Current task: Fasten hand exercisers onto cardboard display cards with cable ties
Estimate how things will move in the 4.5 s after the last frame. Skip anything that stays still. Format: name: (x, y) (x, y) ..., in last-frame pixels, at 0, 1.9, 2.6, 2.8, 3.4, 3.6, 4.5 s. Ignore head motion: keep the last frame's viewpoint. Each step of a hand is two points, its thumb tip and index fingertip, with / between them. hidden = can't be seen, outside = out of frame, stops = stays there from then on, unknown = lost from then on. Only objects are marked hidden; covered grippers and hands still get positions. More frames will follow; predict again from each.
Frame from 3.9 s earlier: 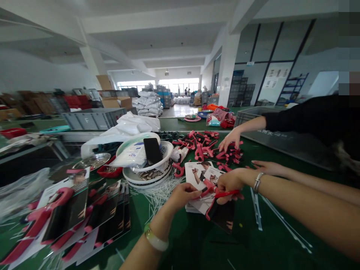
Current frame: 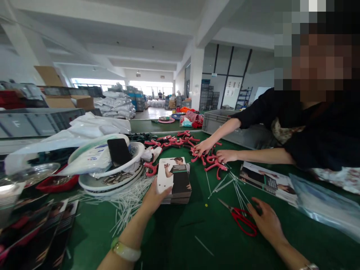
printed cardboard display card: (174, 176) (177, 176) (176, 171) (177, 168) (177, 164) (184, 165) (182, 167)
white cable tie: hidden (190, 169) (185, 171) (188, 177) (192, 177) (192, 178) (193, 172)
left hand: (171, 187)/(163, 177) (173, 174)/(165, 168) (169, 166)/(165, 168) (174, 169)/(167, 166) (177, 170)/(170, 164) (183, 175)/(180, 168) (182, 175)/(180, 169)
right hand: (248, 203)/(250, 199) (191, 174)/(192, 178) (190, 177)/(193, 182) (194, 181)/(196, 187) (196, 180)/(200, 186) (191, 176)/(195, 182) (196, 176)/(196, 171)

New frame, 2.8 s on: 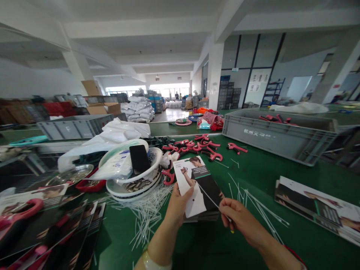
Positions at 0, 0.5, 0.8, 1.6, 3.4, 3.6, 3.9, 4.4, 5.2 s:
printed cardboard display card: (197, 186) (198, 183) (206, 187) (204, 187) (199, 200) (195, 201) (185, 202) (204, 202) (210, 197)
white cable tie: (210, 199) (216, 202) (216, 203) (217, 195) hidden hidden hidden hidden (210, 191)
left hand: (194, 186)/(186, 180) (198, 190)/(189, 179) (205, 198)/(200, 185) (204, 197)/(201, 186) (193, 200)/(205, 208) unknown
right hand: (218, 207)/(221, 213) (222, 207)/(227, 215) (215, 201)/(220, 208) (222, 202)/(221, 193) (210, 199)/(202, 200) (209, 199)/(197, 195) (200, 197)/(193, 197) (204, 182)/(198, 189) (212, 185)/(210, 187)

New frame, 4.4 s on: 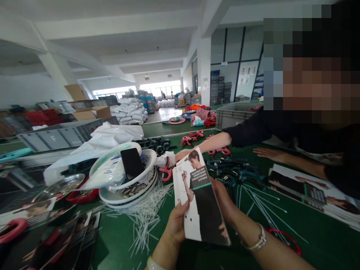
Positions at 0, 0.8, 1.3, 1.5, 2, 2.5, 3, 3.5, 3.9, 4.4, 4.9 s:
printed cardboard display card: (201, 199) (206, 194) (190, 187) (190, 189) (192, 198) (191, 196) (191, 196) (191, 197) (193, 200) (197, 187) (196, 178)
white cable tie: hidden hidden (238, 201) (238, 198) (203, 189) (202, 196) (202, 194) (198, 199) (205, 206) (194, 200) (195, 183)
left hand: (190, 203)/(193, 197) (198, 198)/(195, 187) (180, 193)/(173, 180) (181, 198)/(172, 185) (179, 199)/(174, 198) (179, 197)/(178, 193) (179, 197)/(179, 193) (179, 197)/(181, 198) (192, 212)/(191, 207) (192, 206)/(193, 201) (197, 188)/(200, 192)
right hand: (197, 180)/(193, 187) (206, 182)/(204, 184) (246, 223)/(242, 226) (244, 217)/(241, 221) (202, 185)/(207, 188) (203, 195)/(201, 197) (200, 195)/(198, 197) (198, 199)/(196, 202) (208, 207)/(202, 208) (212, 203)/(205, 194) (209, 195)/(204, 188)

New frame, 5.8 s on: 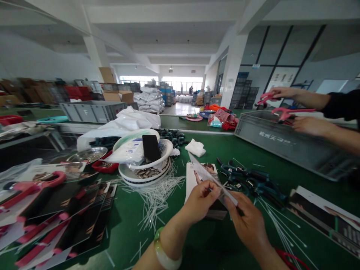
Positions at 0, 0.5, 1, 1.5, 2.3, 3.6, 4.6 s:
printed cardboard display card: (213, 180) (202, 187) (207, 190) (209, 190) (211, 193) stops
white cable tie: hidden (204, 180) (211, 179) (212, 179) hidden (213, 183) (211, 184)
white cable tie: (216, 188) (207, 191) (206, 201) (211, 203) (215, 202) (219, 206) (219, 206)
dark teal hand exerciser: hidden (233, 170) (230, 170) (237, 150) (203, 183) (212, 186) (211, 187)
left hand: (222, 189)/(216, 196) (200, 197)/(197, 201) (194, 194)/(194, 182) (197, 196)/(195, 182) (202, 207)/(191, 179) (210, 176)/(209, 174) (211, 181)/(215, 182)
right hand: (227, 201)/(221, 191) (209, 213)/(202, 202) (238, 173)/(230, 163) (235, 152)/(238, 151) (197, 172)/(200, 171) (222, 196)/(217, 191) (213, 185)/(213, 191)

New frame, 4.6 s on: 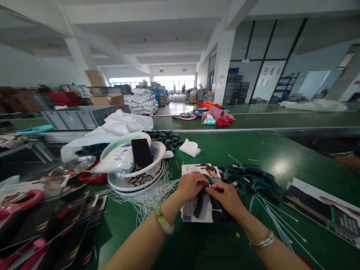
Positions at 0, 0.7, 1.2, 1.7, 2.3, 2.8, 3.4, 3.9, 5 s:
white cable tie: (206, 187) (207, 186) (208, 184) (208, 184) (207, 182) (207, 184) (209, 181) (208, 179) (200, 183)
left hand: (205, 183)/(210, 184) (205, 184)/(210, 185) (205, 186)/(210, 184) (205, 184)/(211, 184) (206, 184)/(209, 183) (207, 185)/(209, 185) (208, 184)/(210, 185) (208, 184)/(209, 183) (193, 185)/(190, 181)
right hand: (207, 188)/(208, 193) (207, 188)/(209, 193) (205, 187)/(212, 192) (205, 186)/(211, 193) (206, 184)/(211, 192) (206, 189)/(210, 195) (206, 187)/(210, 190) (207, 184)/(204, 183) (218, 216)/(214, 209)

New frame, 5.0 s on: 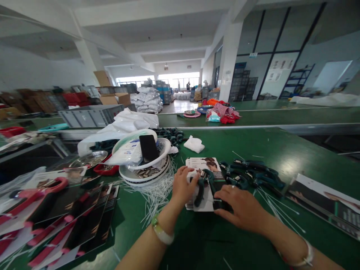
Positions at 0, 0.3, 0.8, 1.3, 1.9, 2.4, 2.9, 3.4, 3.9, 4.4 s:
red-handled scissors: (279, 236) (279, 236) (279, 236) (279, 236) (279, 236) (279, 236) (279, 236) (279, 236) (279, 236) (287, 248)
white cable tie: (201, 173) (201, 174) (201, 174) (201, 174) (201, 174) (201, 174) (205, 173) (212, 175) stops
white cable tie: (215, 200) (203, 199) (198, 190) (198, 189) (200, 188) (205, 189) (200, 191) (207, 197) (209, 204) (208, 205)
left hand: (196, 176)/(193, 173) (189, 194)/(189, 193) (193, 190)/(195, 190) (194, 190)/(197, 190) (198, 190)/(201, 189) (198, 193)/(201, 192) (196, 196)/(198, 186) (201, 190)/(197, 187) (200, 191)/(198, 187) (198, 192)/(194, 188)
right hand: (219, 203)/(215, 197) (217, 204)/(212, 205) (201, 189)/(201, 186) (202, 190)/(200, 189) (201, 190)/(202, 192) (216, 183)/(213, 187) (206, 190)/(204, 195) (211, 198)/(209, 203) (268, 227)/(262, 220) (295, 264)/(280, 241)

